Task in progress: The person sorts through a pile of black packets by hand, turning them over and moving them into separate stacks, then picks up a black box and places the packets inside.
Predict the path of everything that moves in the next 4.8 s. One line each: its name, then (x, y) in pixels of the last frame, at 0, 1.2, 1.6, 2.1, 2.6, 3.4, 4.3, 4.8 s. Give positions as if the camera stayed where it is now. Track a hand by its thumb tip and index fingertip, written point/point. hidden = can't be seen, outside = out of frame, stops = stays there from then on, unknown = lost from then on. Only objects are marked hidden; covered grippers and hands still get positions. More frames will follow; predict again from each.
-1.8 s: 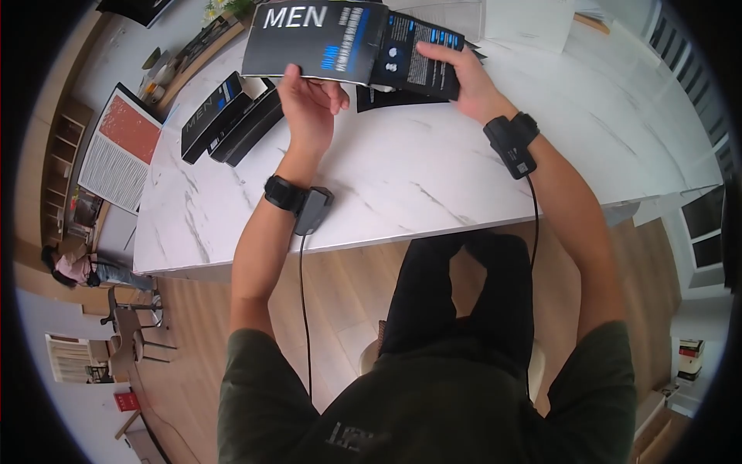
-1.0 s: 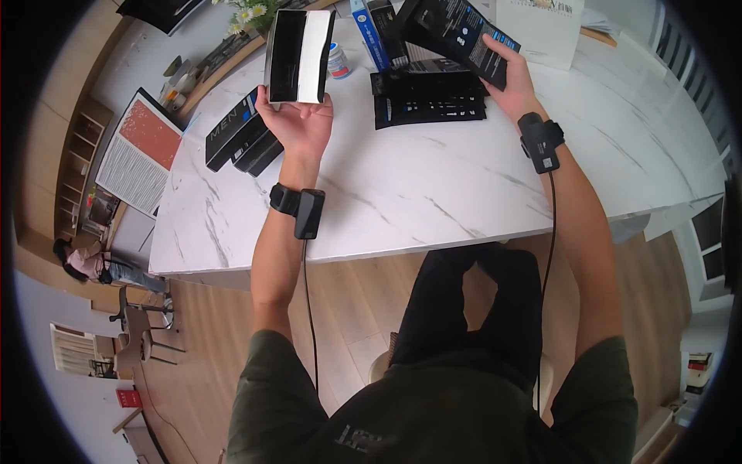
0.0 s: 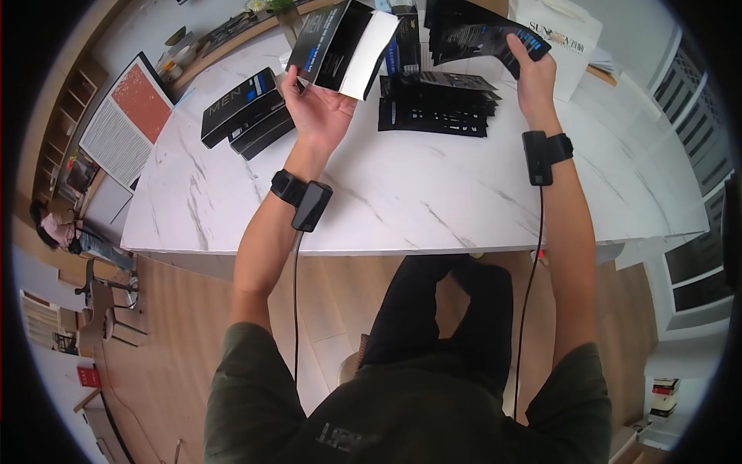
black MEN box: (340, 48) (346, 48) (344, 46) (380, 51) (392, 56) (302, 35) (228, 74) (231, 93)
bunch of black packets: (485, 35) (479, 43) (510, 90) (510, 90) (510, 90) (510, 90) (510, 90) hidden
black MEN packet: hidden hidden hidden hidden hidden (461, 55) (500, 47) (486, 70)
left hand: (294, 68)/(331, 56) (299, 65)/(337, 58) (298, 67)/(336, 65) (374, 74)/(388, 109) (394, 84)/(394, 125) (297, 57)/(333, 61) (207, 89)/(246, 77) (231, 94)/(262, 93)
right hand: (510, 38)/(508, 35) (509, 43)/(507, 43) (496, 58)/(513, 52) (437, 75)/(436, 73) (447, 71)/(443, 62) (490, 49)/(488, 50) (532, 57)/(525, 58) (516, 69)/(519, 75)

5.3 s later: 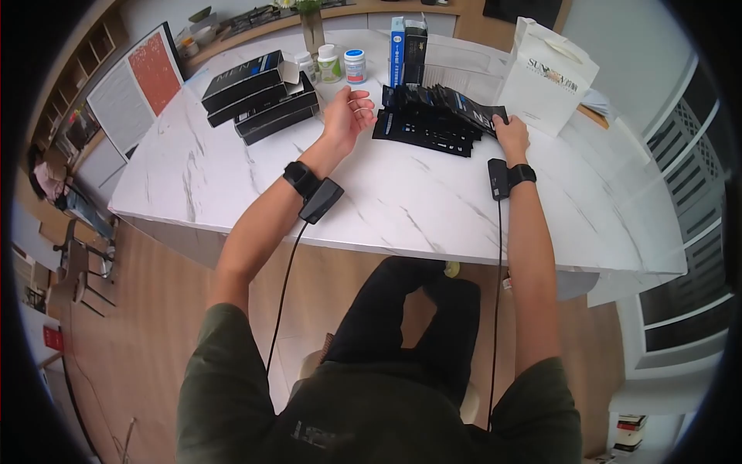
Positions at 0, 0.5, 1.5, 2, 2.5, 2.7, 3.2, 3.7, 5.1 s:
bunch of black packets: hidden hidden hidden hidden (456, 90) (438, 94) (438, 94) (436, 94) (414, 115)
black MEN packet: (473, 111) (456, 103) (440, 100) (440, 103) (433, 104) (431, 103) (432, 105) (433, 105) (450, 78)
left hand: (348, 89)/(366, 94) (388, 103)/(385, 96) (406, 104)/(389, 92) (410, 107)/(397, 93) (409, 114)/(396, 88) (409, 117)/(397, 93) (410, 120)/(402, 101) (412, 118)/(402, 97) (405, 99)/(407, 105)
right hand: (495, 115)/(505, 121) (478, 107)/(485, 109) (468, 98)/(479, 95) (460, 102)/(479, 98) (463, 98)/(479, 88) (459, 94)/(469, 90) (456, 96)/(465, 96) (457, 95)/(465, 95) (488, 79)/(484, 84)

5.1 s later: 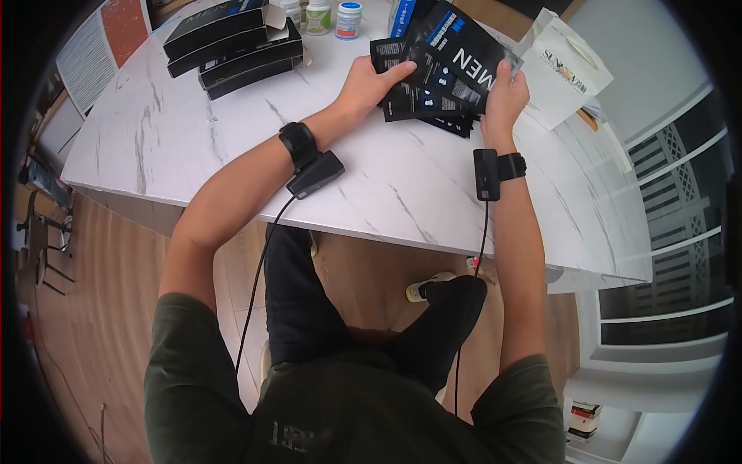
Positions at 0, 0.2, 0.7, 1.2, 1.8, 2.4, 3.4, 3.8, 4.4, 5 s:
bunch of black packets: (423, 85) (424, 80) (417, 85) (422, 82) (424, 67) (425, 71) (428, 67) (440, 67) (439, 119) (439, 87)
black MEN packet: (463, 51) (480, 52) (443, 51) (438, 59) (438, 56) (440, 59) (443, 54) hidden hidden hidden
left hand: (411, 65)/(410, 71) (403, 61)/(405, 67) (383, 53)/(391, 63) (396, 55)/(402, 64) (396, 58)/(401, 63) (398, 60)/(403, 64) (398, 57)/(403, 63) (413, 63)/(412, 70) (429, 110)/(440, 80) (422, 80)/(420, 54)
right hand: (505, 62)/(499, 66) (516, 69)/(511, 69) (487, 68)/(492, 71) (483, 79)/(474, 70) outside outside unknown

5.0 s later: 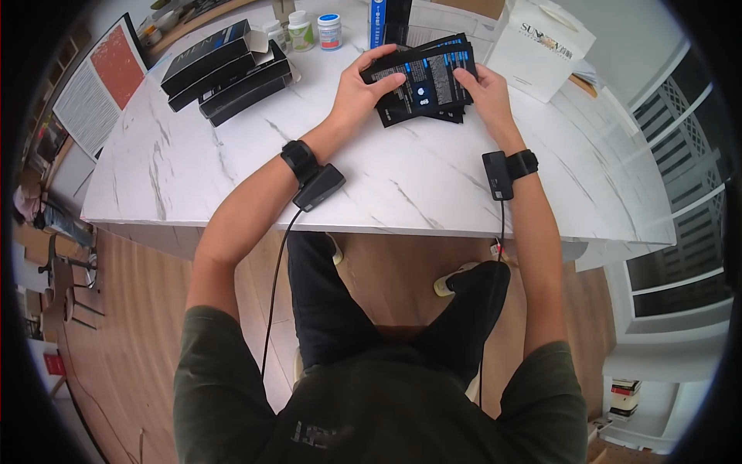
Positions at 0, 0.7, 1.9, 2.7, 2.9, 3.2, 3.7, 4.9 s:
bunch of black packets: (421, 79) (384, 39) (373, 32) (367, 34) (367, 35) (362, 33) (364, 33) (396, 38)
black MEN packet: hidden hidden hidden (440, 67) (448, 62) (452, 60) (447, 65) (411, 47)
left hand: (402, 75)/(397, 51) (361, 51)/(371, 49) (355, 47)/(367, 46) (350, 47)/(362, 49) (351, 47)/(361, 46) (346, 45)/(355, 45) (347, 45)/(356, 46) (384, 61)/(385, 53)
right hand: (458, 70)/(451, 70) (502, 50)/(493, 41) unknown

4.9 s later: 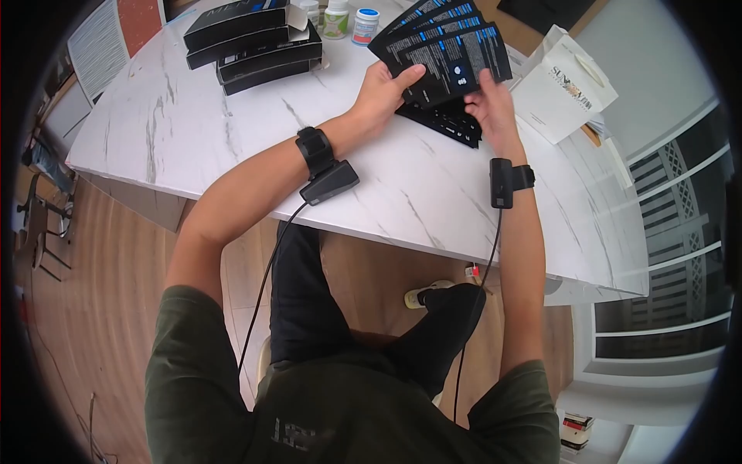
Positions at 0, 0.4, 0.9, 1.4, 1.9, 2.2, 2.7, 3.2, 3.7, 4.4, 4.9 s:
bunch of black packets: (441, 52) (469, 62) (447, 96) (443, 95) (440, 96) (439, 96) (438, 94) (440, 93) (442, 99) (440, 90) (468, 69)
black MEN packet: (452, 65) (480, 71) hidden hidden hidden hidden hidden hidden hidden hidden hidden
left hand: (425, 72)/(426, 63) (433, 71)/(451, 71) (442, 93)/(441, 80) (437, 97)/(440, 90) (437, 96)/(440, 89) (436, 95)/(439, 88) (435, 95)/(440, 86) (435, 96)/(439, 86) (438, 100)/(441, 90) (437, 94)/(434, 85) (437, 77)/(452, 89)
right hand: (478, 72)/(472, 74) (477, 73)/(475, 65) (471, 81)/(468, 68) (617, 129)/(603, 90) outside outside outside outside (579, 65)/(562, 51) (503, 85)/(497, 88) (485, 75)/(481, 69)

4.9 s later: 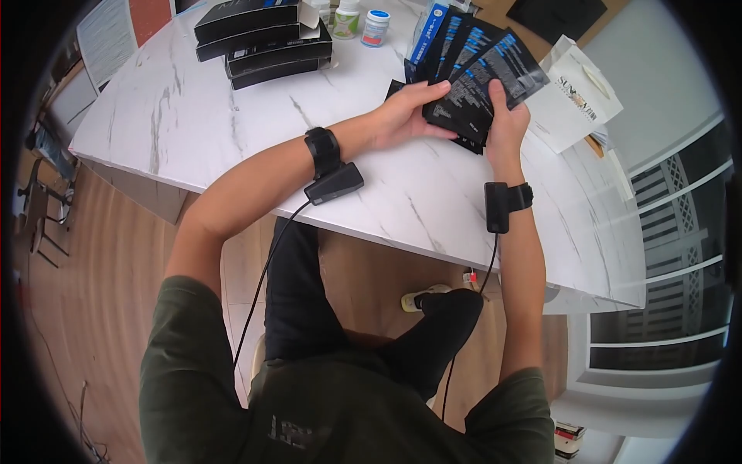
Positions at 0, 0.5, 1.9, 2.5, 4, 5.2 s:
bunch of black packets: (478, 75) (466, 63) (461, 64) (469, 65) (434, 52) (420, 59)
left hand: (446, 82)/(460, 94) (439, 81)/(445, 83) (433, 71)/(436, 72) (440, 78)/(447, 83) (419, 72)/(419, 70) (414, 63)/(414, 62)
right hand: (494, 81)/(490, 76) (478, 84)/(483, 79) (482, 85)/(486, 79) (490, 85)/(490, 79) (493, 115)/(508, 113) (528, 115)/(524, 117)

